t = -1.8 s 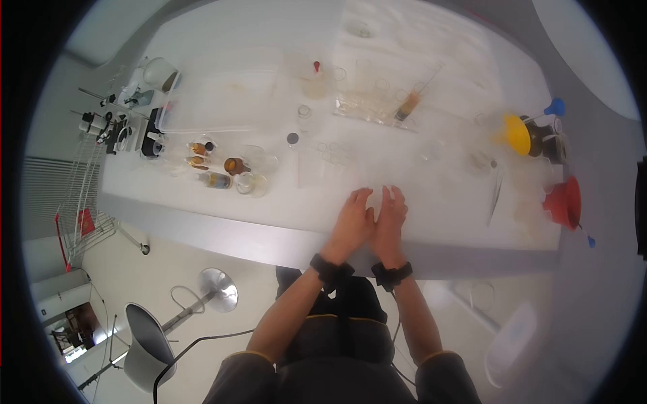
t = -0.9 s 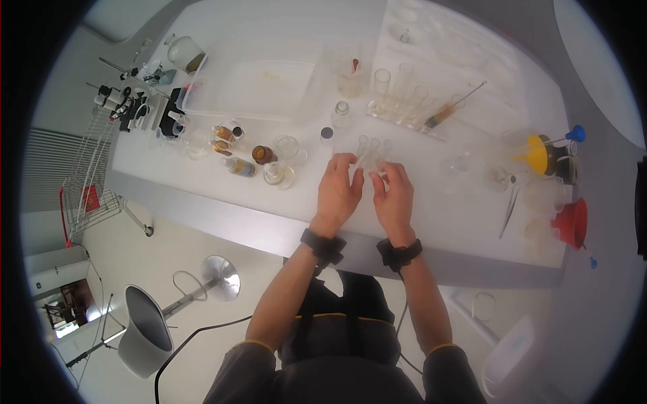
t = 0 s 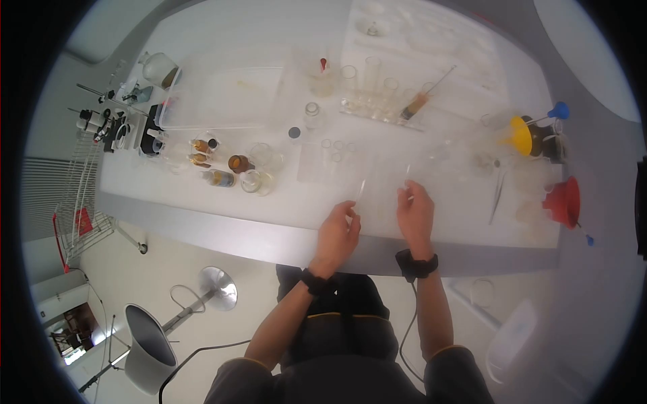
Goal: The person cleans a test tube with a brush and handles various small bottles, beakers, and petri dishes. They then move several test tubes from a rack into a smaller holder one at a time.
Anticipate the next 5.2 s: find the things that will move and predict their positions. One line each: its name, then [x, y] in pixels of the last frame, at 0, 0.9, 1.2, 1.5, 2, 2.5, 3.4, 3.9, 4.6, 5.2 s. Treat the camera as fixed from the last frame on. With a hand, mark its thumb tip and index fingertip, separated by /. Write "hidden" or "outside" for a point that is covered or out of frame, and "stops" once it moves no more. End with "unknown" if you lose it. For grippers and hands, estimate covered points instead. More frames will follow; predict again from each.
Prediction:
small clear test tube: [335, 164] [335, 164] [335, 164] [335, 164] [327, 158] [321, 171] [391, 207] hidden hidden hidden
small clear test tube: [350, 154] [350, 154] [350, 154] [350, 154] [341, 153] [389, 169] [421, 190] hidden hidden hidden
small clear test tube: [339, 150] [339, 150] [339, 150] [339, 150] [339, 150] [339, 150] [339, 150] [339, 150] [332, 148] [424, 168]
left hand: [357, 218]/[353, 203] [381, 198]/[372, 192] [375, 200]/[368, 191] [365, 198]/[357, 190] [333, 169]/[321, 157] [333, 181]/[323, 171] [397, 208]/[391, 202] [369, 198]/[364, 193] [322, 159]/[322, 147] [316, 158]/[314, 145]
right hand: [400, 189]/[406, 181] [395, 199]/[402, 191] [393, 198]/[401, 188] [384, 190]/[391, 179] [341, 162]/[344, 147] [394, 172]/[400, 165] [412, 193]/[416, 188] [401, 188]/[408, 186] [330, 161]/[334, 150] [413, 189]/[421, 185]

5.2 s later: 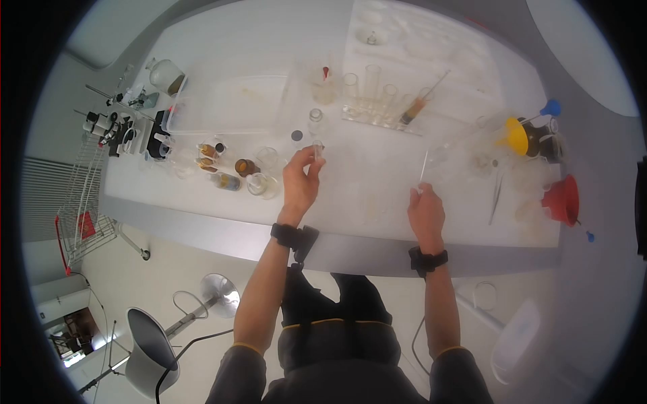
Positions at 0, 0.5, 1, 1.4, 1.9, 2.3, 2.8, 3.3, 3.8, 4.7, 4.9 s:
clear plastic test tube holder: [327, 168] [327, 168] [322, 172] [322, 171] [323, 175] [327, 191] [315, 210] [317, 198] [307, 202] stops
small clear test tube: [317, 153] [318, 150] [334, 216] hidden hidden hidden hidden hidden hidden hidden hidden
left hand: [320, 161]/[318, 149] [325, 157]/[319, 147] [330, 233]/[325, 222] [341, 221]/[334, 211] [357, 192]/[348, 183] [304, 208]/[311, 206] [292, 210]/[285, 197] [294, 218]/[284, 200] [390, 220]/[393, 204] [419, 167]/[418, 145] [431, 164]/[433, 145]
right hand: [414, 190]/[421, 186] [409, 197]/[416, 192] [348, 188]/[343, 176] [342, 183]/[342, 180] [395, 161]/[403, 159] [356, 206]/[360, 203] [339, 224]/[331, 218] [356, 215]/[357, 211] [433, 233]/[436, 231] [434, 160]/[437, 142] [440, 163]/[440, 144]

